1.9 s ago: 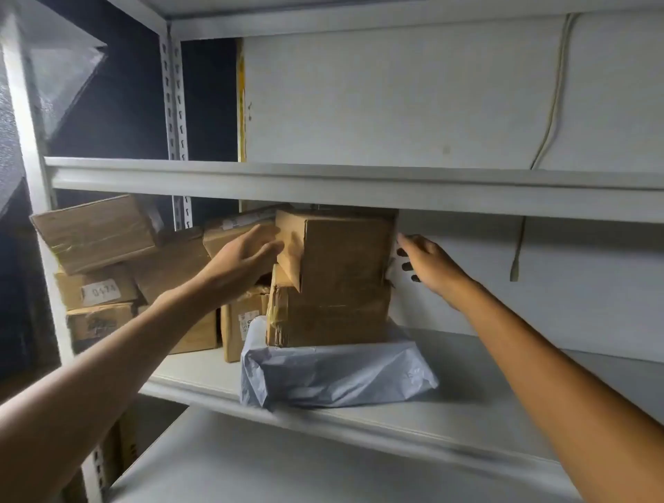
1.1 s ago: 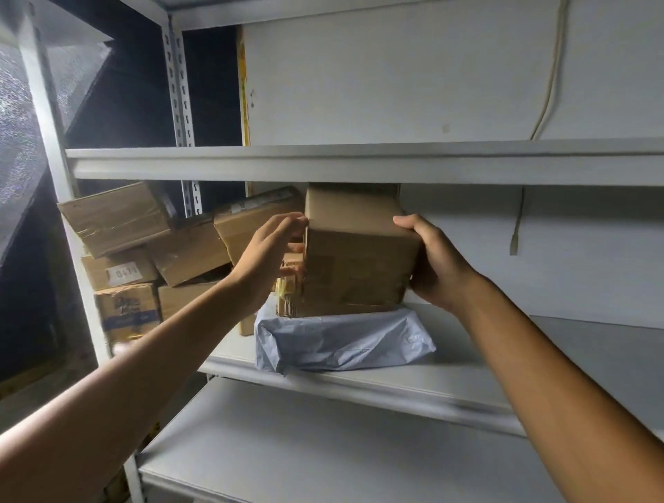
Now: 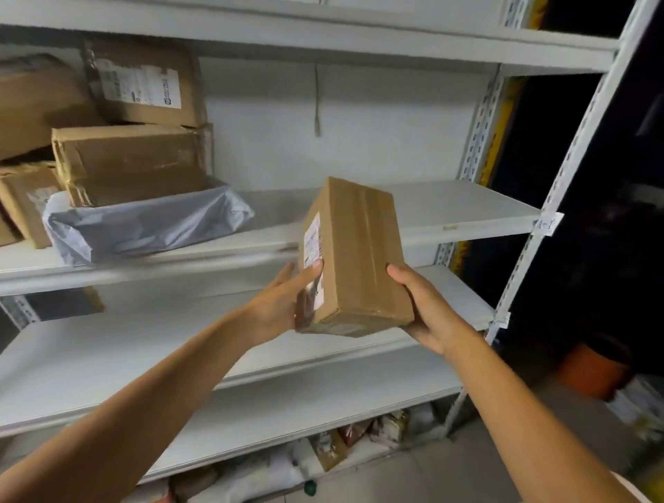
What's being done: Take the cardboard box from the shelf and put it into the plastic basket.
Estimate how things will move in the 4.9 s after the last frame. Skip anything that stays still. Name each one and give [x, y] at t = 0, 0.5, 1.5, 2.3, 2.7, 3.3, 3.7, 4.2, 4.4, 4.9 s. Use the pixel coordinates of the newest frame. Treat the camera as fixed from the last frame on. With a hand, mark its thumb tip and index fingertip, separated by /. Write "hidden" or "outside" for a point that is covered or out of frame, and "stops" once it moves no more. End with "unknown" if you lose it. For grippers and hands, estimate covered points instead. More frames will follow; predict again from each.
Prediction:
cardboard box labeled A-1: [353, 259] [475, 331] outside outside stops
plain worn cardboard box: [133, 164] [133, 164] [133, 164] [133, 164] [133, 164] [133, 164] [133, 164] [139, 146] [140, 147] [207, 179]
left hand: [327, 265]/[324, 261] [479, 344]/[448, 327] outside [553, 441]/[567, 424] [395, 269]/[409, 245] [105, 207]/[122, 164] [92, 185]/[40, 118] [112, 176]/[85, 143] [113, 172]/[83, 139] [165, 178]/[156, 137]
right hand: [383, 268]/[369, 268] [496, 349]/[522, 323] outside [584, 455]/[594, 445] [439, 271]/[454, 252] [220, 201]/[240, 182] [189, 155]/[212, 132] [174, 159]/[185, 150] [194, 128]/[193, 141] [251, 162]/[260, 181]

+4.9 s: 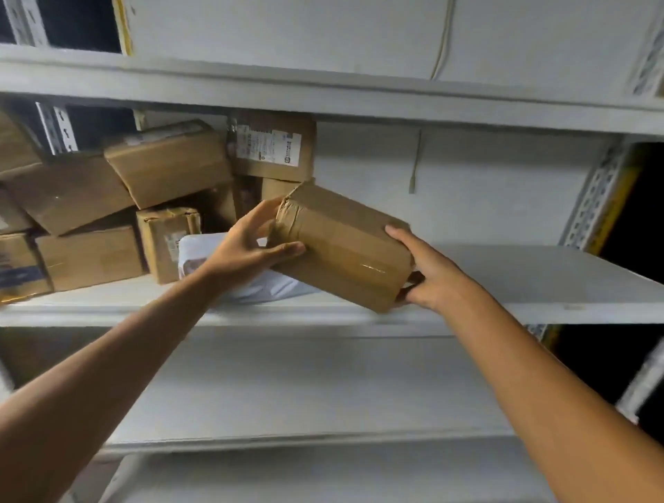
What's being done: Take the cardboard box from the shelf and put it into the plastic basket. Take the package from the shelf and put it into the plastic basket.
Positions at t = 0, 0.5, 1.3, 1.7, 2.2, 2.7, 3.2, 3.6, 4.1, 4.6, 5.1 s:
plain worn cardboard box: [341, 247] [552, 403] outside outside outside outside stops
gray plastic mailer package: [249, 275] [249, 275] [249, 275] [249, 275] [249, 275] [249, 275] [249, 275] [249, 275] [249, 275] [262, 259] [303, 259]
left hand: [307, 244]/[298, 202] [529, 410]/[523, 344] outside outside outside outside [595, 422]/[588, 379] [357, 278]/[360, 257] [217, 266]/[214, 245] [224, 248]/[207, 230] [257, 259]/[251, 222]
right hand: [380, 230]/[383, 248] outside/[644, 459] outside outside outside outside outside [433, 280]/[433, 258] [333, 259]/[337, 247] [312, 235]/[316, 247] [355, 246]/[362, 252]

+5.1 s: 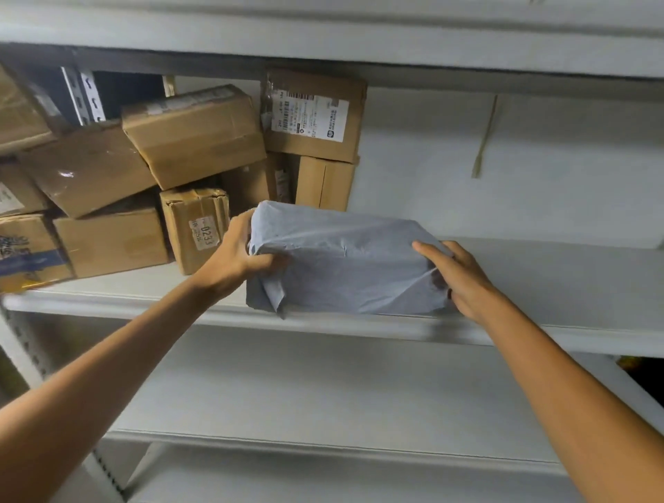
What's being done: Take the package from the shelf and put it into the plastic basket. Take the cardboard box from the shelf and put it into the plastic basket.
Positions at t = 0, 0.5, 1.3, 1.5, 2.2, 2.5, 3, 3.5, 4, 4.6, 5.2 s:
gray plastic mailer package: [348, 260] [612, 393] outside outside hidden hidden outside stops
left hand: [290, 261]/[284, 211] [609, 339]/[564, 258] outside outside unknown
right hand: [411, 244]/[418, 251] outside outside outside unknown

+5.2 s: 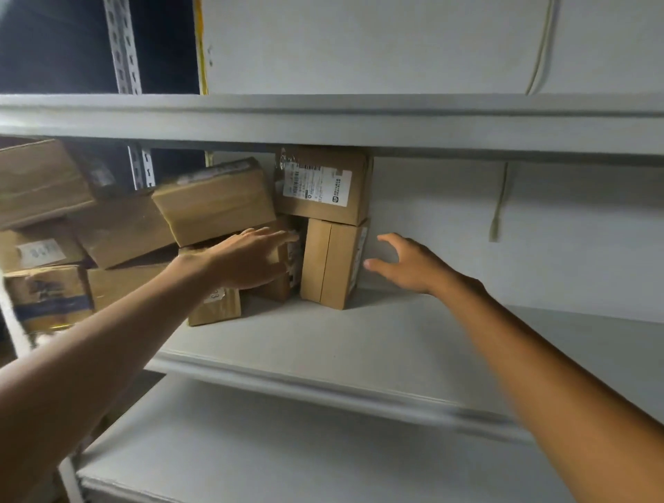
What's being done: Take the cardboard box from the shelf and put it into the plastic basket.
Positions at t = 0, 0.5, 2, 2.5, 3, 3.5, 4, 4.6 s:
flat cardboard box with shipping label: [323, 185] [323, 185] [582, 289] hidden hidden hidden hidden hidden
left hand: [289, 261]/[302, 228] [311, 233]/[310, 195] [515, 275]/[512, 257] outside unknown
right hand: [364, 259]/[377, 232] [346, 204]/[372, 185] [626, 329]/[612, 319] unknown

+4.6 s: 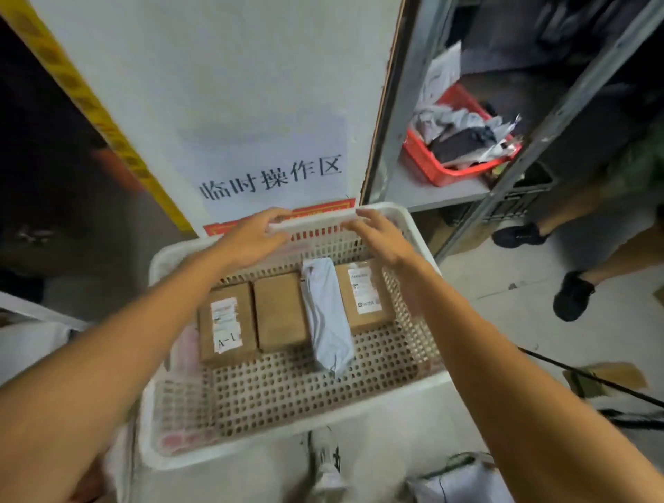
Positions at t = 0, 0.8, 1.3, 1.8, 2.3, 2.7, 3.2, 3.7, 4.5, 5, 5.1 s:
cardboard box labeled A-2: hidden hidden hidden hidden hidden hidden hidden hidden [181, 247] [369, 267] [371, 262]

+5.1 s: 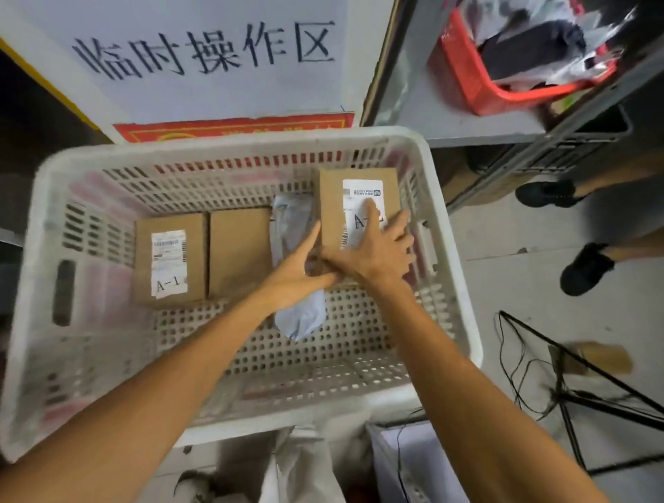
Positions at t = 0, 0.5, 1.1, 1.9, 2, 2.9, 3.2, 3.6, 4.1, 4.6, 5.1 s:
cardboard box labeled A-2: [359, 220] [358, 230] [311, 271] stops
left hand: [338, 280]/[322, 221] [311, 281]/[333, 243] unknown
right hand: [317, 250]/[373, 199] [323, 250]/[352, 212] unknown

